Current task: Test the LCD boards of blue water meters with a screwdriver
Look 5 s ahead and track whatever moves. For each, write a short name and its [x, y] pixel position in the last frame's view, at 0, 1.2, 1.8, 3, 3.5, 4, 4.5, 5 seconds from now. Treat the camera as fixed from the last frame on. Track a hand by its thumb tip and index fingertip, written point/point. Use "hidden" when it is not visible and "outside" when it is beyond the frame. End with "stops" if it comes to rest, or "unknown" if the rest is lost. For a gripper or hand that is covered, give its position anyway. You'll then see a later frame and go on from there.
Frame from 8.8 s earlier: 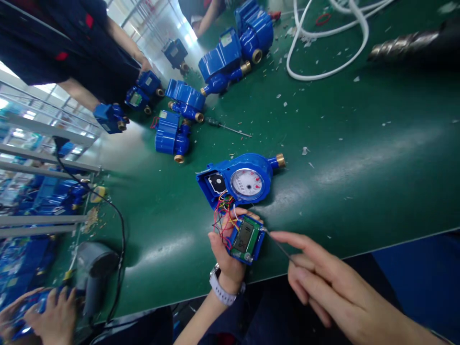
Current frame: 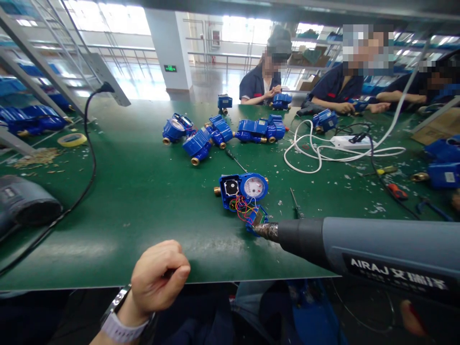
LCD board in blue holder with wires: [257, 218] [262, 220] [261, 217] [258, 223] [265, 221] [263, 224] [263, 224] [266, 218]
green-handled screwdriver: [295, 203] [295, 203] [295, 203] [278, 258] [277, 264] [275, 256] [266, 266] [265, 275]
left hand: [187, 265]/[187, 276] [248, 238]/[249, 207] [255, 246]/[257, 212] [245, 266]/[256, 221] [245, 274]/[258, 227] [240, 283]/[255, 231] [243, 282]/[255, 233] [245, 279]/[257, 227]

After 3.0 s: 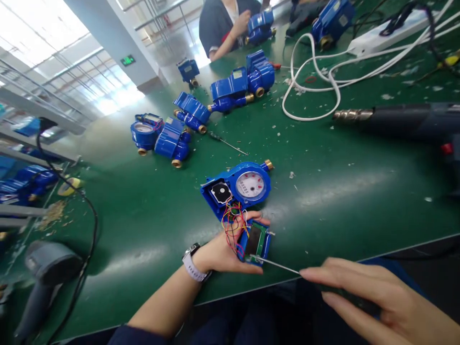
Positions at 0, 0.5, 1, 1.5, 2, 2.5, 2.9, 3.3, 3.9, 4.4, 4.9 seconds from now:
LCD board in blue holder with wires: [254, 241] [263, 239] [263, 238] [263, 238] [263, 233] [265, 233] [263, 230] [265, 234] stops
green-handled screwdriver: [300, 274] [301, 278] [296, 271] [289, 277] [290, 288] [283, 267] [277, 260] [280, 265] [288, 278] hidden hidden
left hand: [263, 278]/[262, 217] [265, 290]/[266, 226] [262, 302]/[265, 229] [265, 299]/[267, 230] [265, 299]/[265, 226] [263, 302]/[265, 223] [262, 306]/[266, 227] [262, 301]/[269, 232] [267, 300]/[269, 230] [267, 292]/[269, 232] [268, 286]/[264, 229]
right hand: [323, 295]/[301, 272] [325, 301]/[301, 283] [319, 293]/[294, 282] [314, 297]/[280, 283] [300, 302]/[276, 284] [302, 286]/[271, 271] [298, 278]/[265, 269] [322, 291]/[271, 275] [317, 303]/[270, 279] [311, 298]/[255, 271] [300, 319]/[255, 274]

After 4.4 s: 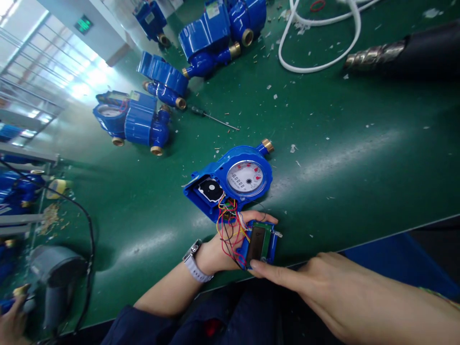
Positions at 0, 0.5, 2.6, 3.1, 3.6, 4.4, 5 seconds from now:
green-handled screwdriver: hidden hidden hidden [302, 294] [293, 292] [282, 290] [289, 282]
left hand: [269, 285]/[268, 221] [270, 278]/[262, 218] [271, 294]/[270, 221] [270, 289]/[267, 219] [272, 285]/[270, 220] [275, 291]/[262, 216] [272, 292]/[273, 219]
right hand: [318, 287]/[254, 265] [306, 305]/[255, 265] unknown

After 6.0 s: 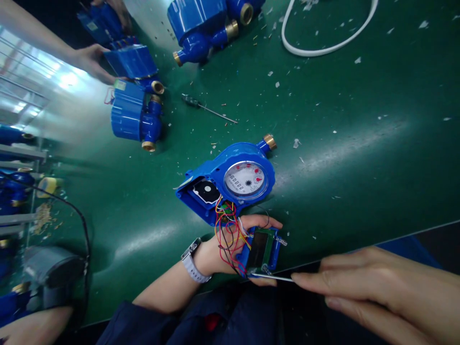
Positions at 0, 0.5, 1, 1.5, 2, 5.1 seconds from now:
LCD board in blue holder with wires: [261, 251] [261, 250] [260, 250] [261, 250] [261, 248] [270, 257]
green-handled screwdriver: [293, 280] [292, 289] [289, 290] [302, 295] hidden [303, 307]
left hand: [273, 298]/[277, 227] [269, 291]/[271, 224] [269, 285]/[273, 225] [277, 296]/[275, 224] [272, 277]/[275, 223] [284, 307]/[279, 229]
right hand: [329, 286]/[290, 281] [351, 311]/[293, 294] [329, 296]/[288, 292] [310, 296]/[269, 265] [304, 294]/[248, 273] [342, 322]/[294, 303]

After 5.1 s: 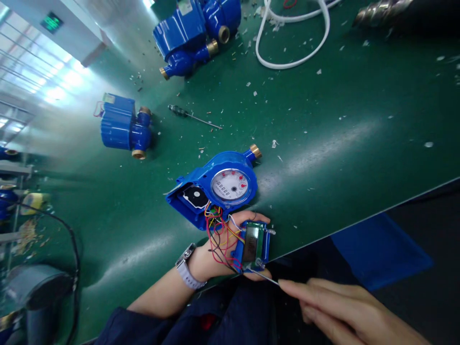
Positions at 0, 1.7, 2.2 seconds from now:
left hand: [268, 291]/[260, 219] [263, 303]/[260, 223] [266, 301]/[260, 224]

